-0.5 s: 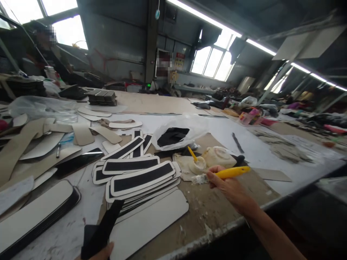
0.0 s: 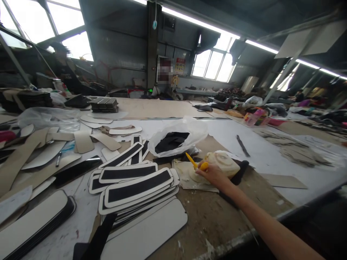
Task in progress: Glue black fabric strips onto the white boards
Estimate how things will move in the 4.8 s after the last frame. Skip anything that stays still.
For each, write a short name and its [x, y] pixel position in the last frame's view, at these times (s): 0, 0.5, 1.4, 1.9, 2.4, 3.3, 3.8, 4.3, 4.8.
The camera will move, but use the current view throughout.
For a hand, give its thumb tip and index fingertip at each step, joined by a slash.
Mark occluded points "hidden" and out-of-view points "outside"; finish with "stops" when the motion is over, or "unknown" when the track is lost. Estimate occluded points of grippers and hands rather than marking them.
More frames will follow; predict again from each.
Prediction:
yellow-handled glue brush: [203, 167] [199, 178] [188, 207] [142, 241] [189, 208] outside [164, 226] [110, 249] [155, 227]
black fabric strip: hidden hidden hidden hidden hidden [131, 257] outside [145, 257] [140, 254]

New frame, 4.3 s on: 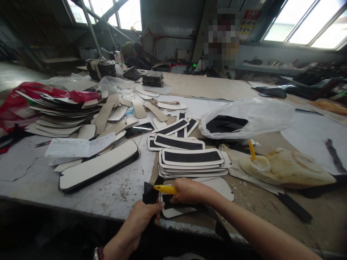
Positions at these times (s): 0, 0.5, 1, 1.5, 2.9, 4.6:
yellow-handled glue brush: [169, 190] [205, 191] [214, 180] [213, 181] [256, 181] [252, 190]
bunch of black fabric strips: [150, 195] [155, 189] [155, 190] [156, 193] [144, 193] [137, 194]
white board: [196, 200] [196, 200] [196, 200] [196, 200] [203, 201] [187, 204]
black fabric strip: [201, 208] [193, 204] [190, 197] [190, 199] [199, 199] [186, 203]
left hand: [166, 200]/[160, 214] [166, 199]/[160, 216] [167, 199]/[161, 219] [169, 203]/[164, 222] [161, 198]/[158, 199] [156, 197]/[151, 221]
right hand: [174, 202]/[176, 202] [206, 201]/[207, 201] [216, 184]/[219, 185] [215, 185]/[218, 186] [238, 186]/[238, 194] [237, 196]/[233, 204]

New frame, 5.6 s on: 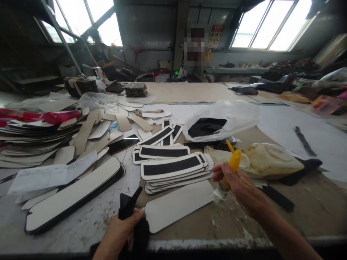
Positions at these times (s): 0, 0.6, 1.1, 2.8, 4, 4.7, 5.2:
yellow-handled glue brush: [230, 170] [181, 204] [227, 187] [233, 198] [202, 200] [203, 196] [204, 193]
bunch of black fabric strips: hidden [138, 213] [139, 212] hidden [131, 212] stops
white board: [180, 205] [180, 205] [180, 205] [180, 205] [180, 205] [180, 205] [178, 219]
black fabric strip: hidden hidden hidden [225, 217] [173, 219] [174, 216] [175, 216]
right hand: [221, 165]/[213, 173] [176, 199]/[177, 203] [217, 185]/[217, 187] [209, 199]/[211, 202] [198, 208]/[199, 210] [202, 203]/[203, 204] [208, 201]/[209, 200]

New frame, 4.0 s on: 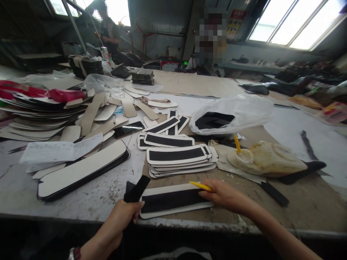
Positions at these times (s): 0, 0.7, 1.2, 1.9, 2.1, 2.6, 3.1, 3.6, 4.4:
yellow-handled glue brush: [203, 187] [203, 184] [205, 181] [219, 184] [218, 184] [218, 180] [219, 179] [233, 177] [222, 155]
bunch of black fabric strips: [136, 191] [136, 191] [137, 192] [131, 194] [129, 193] [127, 191] [130, 190] [129, 188] [132, 160]
white board: [176, 201] [176, 201] [184, 199] [182, 206] [181, 205] [179, 197] [184, 197] [189, 199] [185, 157]
black fabric strip: [175, 200] [175, 198] [176, 198] [176, 199] [175, 197] [174, 193] [177, 193] [185, 193] [177, 168]
left hand: [146, 200]/[138, 216] [148, 198]/[138, 217] [147, 199]/[138, 218] [143, 198]/[133, 223] [142, 197]/[131, 223] [141, 194]/[130, 219] [142, 195]/[131, 218] [142, 194]/[131, 220] [143, 164]/[131, 183]
right hand: [199, 193]/[200, 195] [202, 190]/[203, 191] [208, 188]/[209, 188] [210, 190]/[209, 195] [209, 188]/[207, 192] [209, 184]/[206, 188] [210, 182]/[203, 182] [217, 182]/[224, 191] [209, 158]/[213, 167]

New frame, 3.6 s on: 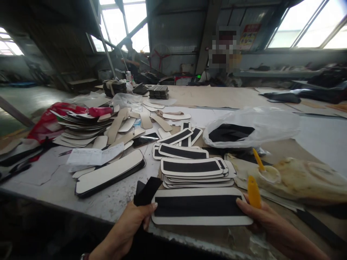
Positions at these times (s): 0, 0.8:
yellow-handled glue brush: [254, 196] [240, 170]
bunch of black fabric strips: [146, 193] [150, 168]
white board: [201, 207] [191, 179]
black fabric strip: [200, 206] [190, 179]
left hand: [158, 201]/[147, 223] [159, 172]/[149, 189]
right hand: [235, 199]/[244, 211] [225, 172]/[230, 183]

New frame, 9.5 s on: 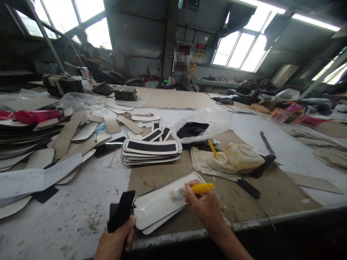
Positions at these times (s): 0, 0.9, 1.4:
yellow-handled glue brush: [194, 190] [174, 215] [198, 209]
bunch of black fabric strips: [120, 212] [145, 229] [154, 234]
black fabric strip: hidden [157, 212] [177, 223]
left hand: [136, 212]/[128, 242] [159, 230]/[162, 259] [170, 234]/[175, 257]
right hand: [183, 186]/[183, 190] [156, 219]/[161, 227] [181, 203]/[181, 208]

